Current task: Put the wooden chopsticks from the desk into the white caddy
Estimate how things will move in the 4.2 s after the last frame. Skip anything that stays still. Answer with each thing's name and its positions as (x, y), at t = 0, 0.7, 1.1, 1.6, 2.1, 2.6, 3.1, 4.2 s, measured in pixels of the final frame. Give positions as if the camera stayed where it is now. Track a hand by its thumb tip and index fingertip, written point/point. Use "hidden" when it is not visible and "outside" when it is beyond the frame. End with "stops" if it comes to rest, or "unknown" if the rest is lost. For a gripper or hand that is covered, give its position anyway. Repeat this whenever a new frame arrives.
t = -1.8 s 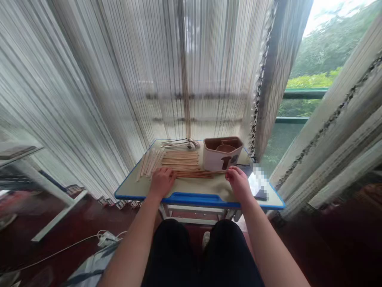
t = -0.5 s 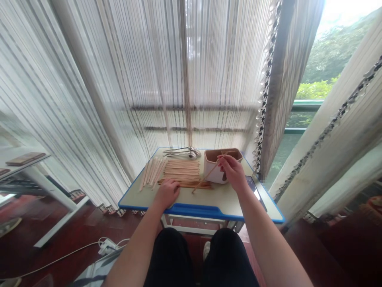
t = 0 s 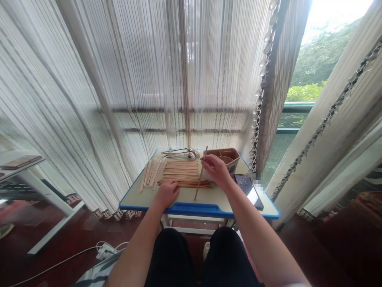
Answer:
brown wooden chopstick: (201, 173) (209, 164) (234, 140) (246, 126) (240, 131) (239, 129) (239, 128) (230, 140)
left hand: (178, 188)/(180, 188) (186, 184)/(187, 182) (199, 177)/(199, 173) (207, 170)/(202, 159) (208, 165)/(204, 155) (206, 163)/(202, 158) (205, 163)/(202, 159) (205, 167)/(203, 163)
right hand: (203, 162)/(200, 160) (208, 168)/(205, 167) (232, 142)/(229, 141) (244, 129)/(240, 128) (240, 131)/(237, 129) (237, 131)/(235, 129) (239, 130)/(236, 128) (241, 138)/(238, 136)

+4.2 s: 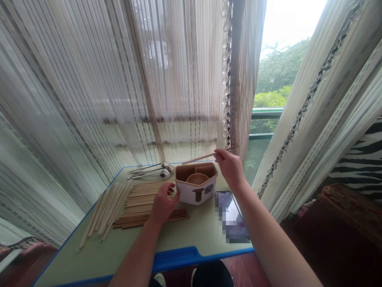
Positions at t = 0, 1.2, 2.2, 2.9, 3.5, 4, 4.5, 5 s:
brown wooden chopstick: (204, 157) (217, 141) (213, 154) stops
brown wooden chopstick: hidden hidden hidden (147, 226) (145, 230) (149, 228) (196, 206) (230, 141)
left hand: (178, 192)/(175, 187) (178, 192)/(176, 187) (171, 190)/(170, 185) (127, 214)/(124, 210) (116, 216)/(114, 213) (112, 218)/(110, 214) (130, 214)/(129, 210) (163, 195)/(162, 189)
right hand: (216, 154)/(213, 151) (211, 152)/(210, 151) (216, 160)/(219, 154) (167, 222)/(167, 222) (166, 224)/(167, 225) (173, 224)/(173, 226) (204, 216)/(202, 217) (218, 155)/(214, 155)

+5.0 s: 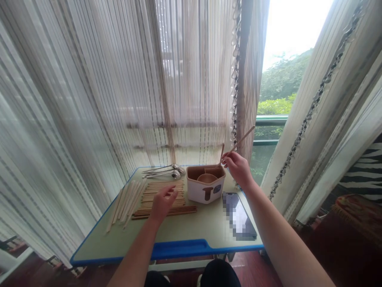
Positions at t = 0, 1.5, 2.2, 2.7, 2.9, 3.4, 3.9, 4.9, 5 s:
brown wooden chopstick: (237, 145) (222, 151) (222, 157) stops
brown wooden chopstick: hidden hidden hidden hidden hidden (164, 216) (159, 217) stops
left hand: (176, 191)/(176, 186) (187, 191)/(186, 187) (190, 188)/(188, 186) (188, 189)/(188, 186) (175, 191)/(175, 187) (150, 216)/(153, 210) (149, 218)/(152, 218) (151, 218)/(152, 218) (147, 214)/(149, 213)
right hand: (227, 157)/(223, 157) (221, 154)/(220, 154) (222, 150)/(221, 149) (224, 152)/(221, 148) (210, 168)/(208, 162) (175, 216)/(177, 217) (175, 215)/(177, 216) (170, 219)/(172, 221) (171, 218)/(174, 219)

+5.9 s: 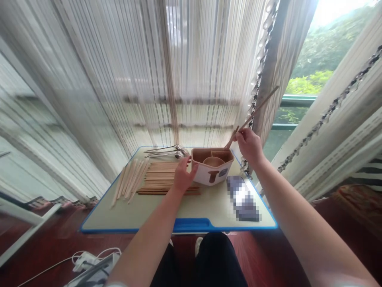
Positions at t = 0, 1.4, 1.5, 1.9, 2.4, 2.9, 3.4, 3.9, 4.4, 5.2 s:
brown wooden chopstick: (252, 116) (233, 139) (233, 140) (233, 140) (233, 140) (233, 140) hidden hidden hidden hidden
brown wooden chopstick: hidden hidden hidden (167, 195) (165, 200) (185, 174) (228, 145) (246, 119) (243, 125) (228, 138)
left hand: (196, 164)/(192, 156) (195, 168)/(191, 160) (192, 166)/(187, 159) (160, 174)/(159, 168) (152, 182)/(154, 178) (138, 180)/(141, 177) (178, 168)/(174, 161) (200, 168)/(193, 156) stops
right hand: (238, 133)/(237, 133) (236, 135)/(234, 127) (233, 139)/(230, 130) (184, 191)/(181, 189) (181, 196)/(179, 198) (196, 189)/(193, 181) (219, 166)/(219, 159) (231, 137)/(231, 135) (230, 137)/(228, 139) (232, 133)/(233, 129)

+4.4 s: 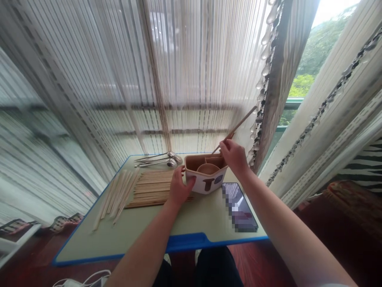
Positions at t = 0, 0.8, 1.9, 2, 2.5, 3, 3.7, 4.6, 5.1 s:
brown wooden chopstick: (234, 131) (220, 145) (224, 148) (225, 147) (225, 147) (225, 147) (225, 147) hidden hidden
brown wooden chopstick: hidden hidden hidden hidden (152, 210) (153, 209) (157, 198) (239, 121) (239, 127)
left hand: (193, 177)/(185, 166) (192, 178)/(185, 167) (192, 178)/(186, 167) (191, 178)/(184, 167) (142, 194)/(145, 187) (139, 204)/(142, 196) (132, 200)/(128, 195) (166, 176)/(162, 171) (191, 179)/(183, 169)
right hand: (222, 143)/(220, 145) (223, 139)/(224, 134) (227, 141)/(230, 135) (226, 141)/(229, 132) (165, 208)/(163, 207) (169, 208)/(167, 206) (174, 203)/(174, 201) (227, 137)/(227, 136) (227, 140)/(227, 139)

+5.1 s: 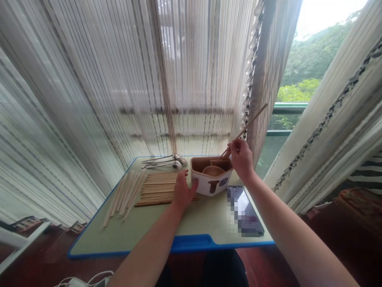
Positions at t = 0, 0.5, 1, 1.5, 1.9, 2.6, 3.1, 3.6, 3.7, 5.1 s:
brown wooden chopstick: (244, 131) (233, 138) (227, 148) (227, 148) (227, 148) (227, 148) (227, 148) hidden hidden hidden
brown wooden chopstick: hidden hidden hidden hidden (165, 207) (169, 206) (167, 209) (211, 164) (227, 150) (220, 147)
left hand: (196, 181)/(189, 171) (196, 182)/(192, 173) (196, 182)/(191, 173) (164, 175)/(163, 171) (157, 186)/(154, 182) (152, 188)/(151, 185) (149, 185)/(143, 182) (159, 181)/(157, 175) (168, 177)/(166, 172) (197, 184)/(191, 175)
right hand: (233, 143)/(232, 142) (224, 152)/(226, 152) (227, 147)/(230, 141) (182, 200)/(179, 195) (179, 205)/(179, 204) (185, 204)/(186, 204) (182, 206)/(182, 206) (224, 179)/(222, 185) (234, 167)/(228, 170) (229, 138)/(232, 128)

